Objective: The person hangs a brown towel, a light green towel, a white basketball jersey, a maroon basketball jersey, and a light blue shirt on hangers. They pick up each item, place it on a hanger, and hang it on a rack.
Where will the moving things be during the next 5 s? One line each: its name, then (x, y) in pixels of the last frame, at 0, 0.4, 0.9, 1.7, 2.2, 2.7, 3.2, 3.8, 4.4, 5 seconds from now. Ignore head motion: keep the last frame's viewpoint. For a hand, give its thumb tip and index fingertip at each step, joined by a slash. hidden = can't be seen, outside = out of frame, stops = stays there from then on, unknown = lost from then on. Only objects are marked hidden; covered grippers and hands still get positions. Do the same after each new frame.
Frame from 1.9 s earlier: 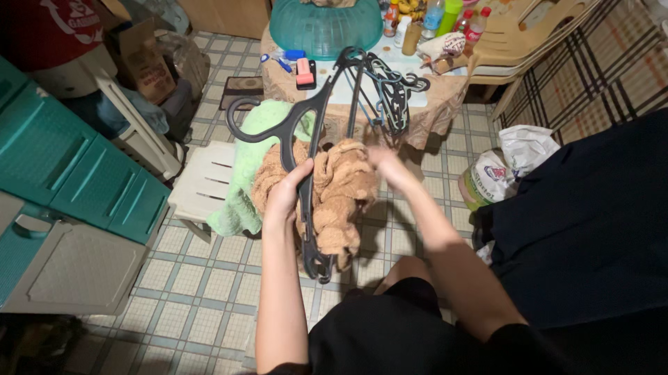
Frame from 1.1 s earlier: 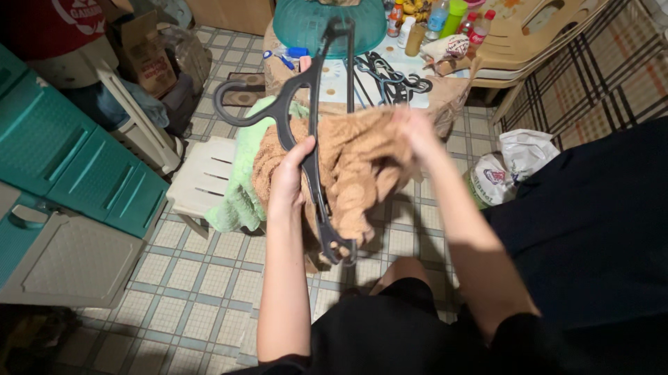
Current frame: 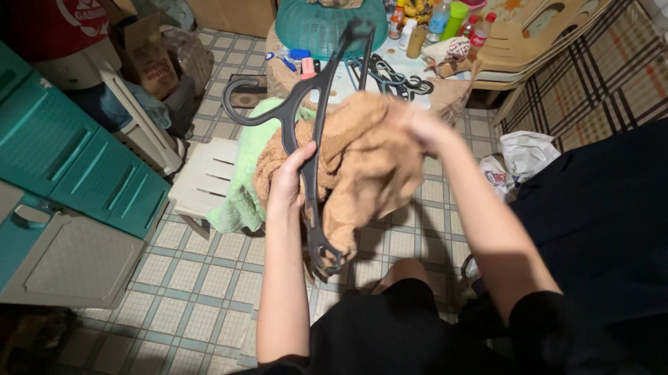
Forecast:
brown patterned towel: (355, 167) (356, 192) (358, 172) (346, 190) (304, 182) (310, 194) (317, 182) (349, 176) (333, 180) (313, 172)
thick black plastic hanger: (310, 133) (313, 144) (307, 142) (282, 155) (287, 156) (279, 156) (305, 151) (306, 151) (331, 165) (340, 122)
left hand: (310, 146)/(322, 143) (312, 158)/(321, 156) (308, 150)/(315, 152) (282, 155)/(290, 157) (289, 157)/(296, 156) (280, 156)/(288, 153) (307, 164)/(316, 166) (305, 164)/(313, 169) (328, 160)/(337, 165) (338, 143)/(357, 167)
right hand: (384, 121)/(379, 116) (365, 141)/(363, 141) (378, 128)/(392, 120) (445, 139)/(446, 136) (330, 211)/(330, 183) (360, 224)/(348, 207) (354, 132)/(370, 115) (396, 105)/(406, 99) (364, 186)/(369, 171) (357, 186)/(348, 186)

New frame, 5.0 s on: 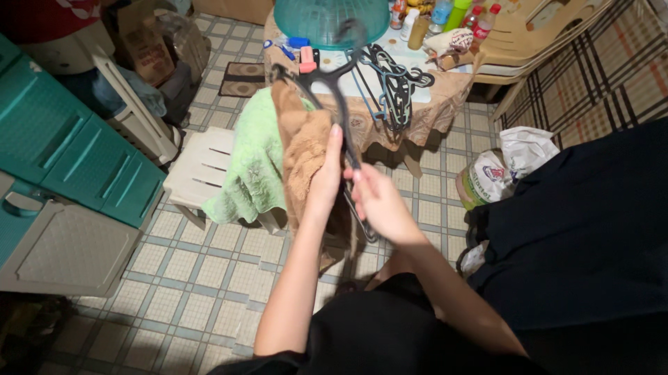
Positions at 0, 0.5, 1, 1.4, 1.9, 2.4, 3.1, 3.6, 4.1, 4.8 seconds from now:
brown patterned towel: (308, 161) (319, 155) (328, 140) (338, 168) (343, 159) (345, 148) (342, 145) (341, 153) (333, 167) (339, 165)
thick black plastic hanger: (336, 109) (356, 97) (368, 51) (327, 38) (341, 36) (350, 27) (344, 46) (327, 28) (340, 63) (337, 46)
left hand: (333, 131)/(353, 157) (345, 149)/(356, 157) (414, 201)/(395, 188) (279, 62)/(217, 13) (285, 65)/(257, 67) (291, 61)/(267, 66) (255, 72)/(257, 75) (250, 71)/(249, 82) (284, 93)/(282, 99) (265, 86)/(265, 100)
right hand: (353, 177)/(343, 177) (389, 160)/(376, 171) (404, 139)/(392, 148) (425, 120)/(412, 134) (496, 74)/(499, 75) (430, 67)/(419, 56) (414, 51)/(416, 39) (424, 104)/(417, 97) (412, 76)/(412, 67) (488, 79)/(503, 66)

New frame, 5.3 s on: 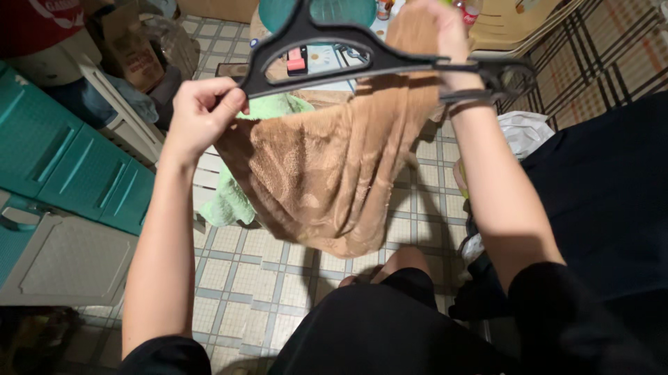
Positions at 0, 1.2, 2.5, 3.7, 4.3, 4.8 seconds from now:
brown patterned towel: (329, 156) (318, 141) (453, 196) (553, 210) stops
thick black plastic hanger: (324, 57) (271, 32) (573, 124) hidden hidden hidden
light green towel: (232, 187) (232, 187) (232, 187) (261, 141) (262, 118) (263, 60)
left hand: (243, 93)/(242, 110) (199, 62)/(196, 77) (335, 144)/(329, 127) (249, 157)/(250, 168) (232, 144)/(222, 143) outside
right hand: (423, 13)/(412, 14) (425, 72)/(421, 70) (603, 188)/(628, 171) unknown

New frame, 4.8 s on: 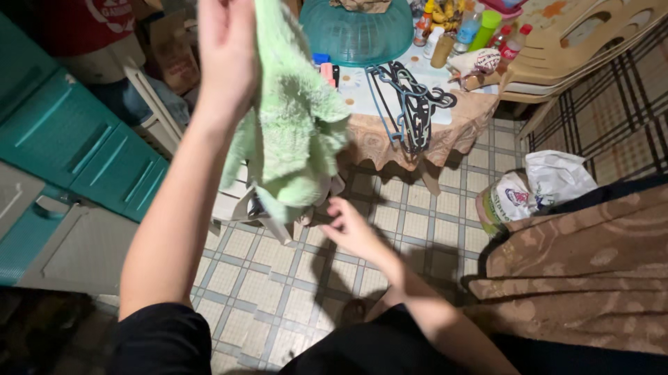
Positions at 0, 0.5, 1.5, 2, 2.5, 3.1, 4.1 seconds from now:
light green towel: (287, 120) (260, 162) (382, 185) (396, 200) (398, 203) (380, 202) (320, 204)
left hand: (242, 1)/outside (229, 76)/(234, 82) (287, 188)/(275, 169) (246, 185)/(241, 170) (215, 179)/(214, 168) (200, 166)/(209, 175) (145, 156)/(154, 148)
right hand: (333, 230)/(337, 206) (349, 221)/(361, 173) (490, 106)/(486, 96) (532, 100)/(522, 88) (543, 123)/(536, 118) (524, 135)/(518, 124) (503, 140)/(515, 137)

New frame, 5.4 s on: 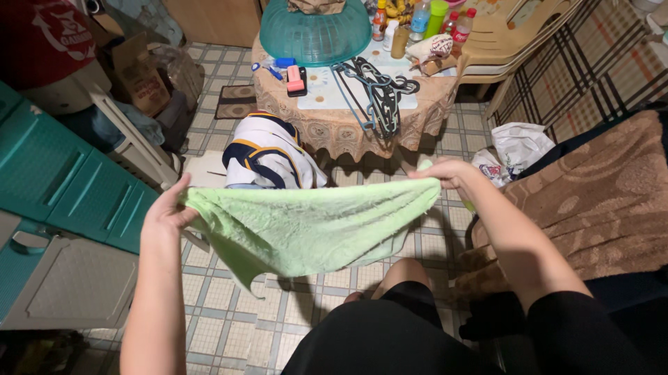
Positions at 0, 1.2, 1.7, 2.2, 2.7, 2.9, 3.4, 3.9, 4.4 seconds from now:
light green towel: (308, 224) (315, 211) (332, 202) (340, 199) (341, 194) (350, 198) (352, 199) (343, 193) (347, 185)
left hand: (185, 176)/(194, 180) (206, 173)/(220, 173) (227, 163)/(238, 163) (251, 144)/(269, 145) (254, 140)/(274, 145) (281, 148)/(296, 153) (274, 144)/(297, 148) (287, 140)/(312, 140) (317, 132)/(339, 133)
right hand: (417, 173)/(416, 176) (417, 147)/(413, 149) (415, 151)/(412, 143) (412, 141)/(409, 141) (402, 154)/(398, 154) (403, 145)/(398, 145) (381, 139)/(376, 139) (371, 142)/(364, 142) (341, 125)/(336, 118)

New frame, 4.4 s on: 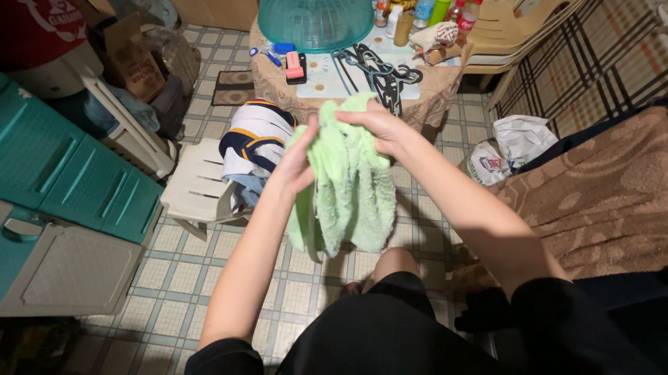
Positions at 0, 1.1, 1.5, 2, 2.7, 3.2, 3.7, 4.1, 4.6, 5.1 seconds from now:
light green towel: (344, 177) (319, 149) (291, 125) (284, 131) (295, 117) (331, 74) (359, 93) (327, 130) (300, 139) (327, 143)
light blue plastic hanger: (360, 75) (360, 75) (362, 76) (360, 72) (373, 135) (407, 195) (417, 177) (351, 112) (291, 112) (314, 117)
left hand: (314, 122)/(338, 122) (298, 117)/(312, 113) (261, 101)/(274, 96) (242, 102)/(256, 96) (294, 91)/(296, 86) (369, 13)/(364, 14) outside (354, 149)/(359, 145) (299, 141)/(312, 139) (322, 143)/(331, 146)
right hand: (340, 115)/(334, 107) (375, 126)/(374, 132) (361, 117)/(361, 124) (364, 108)/(361, 112) (388, 191)/(386, 185) (417, 214)/(403, 218) (415, 188)/(394, 189) (343, 175)/(347, 159) (343, 154)/(346, 145) (368, 150)/(378, 140)

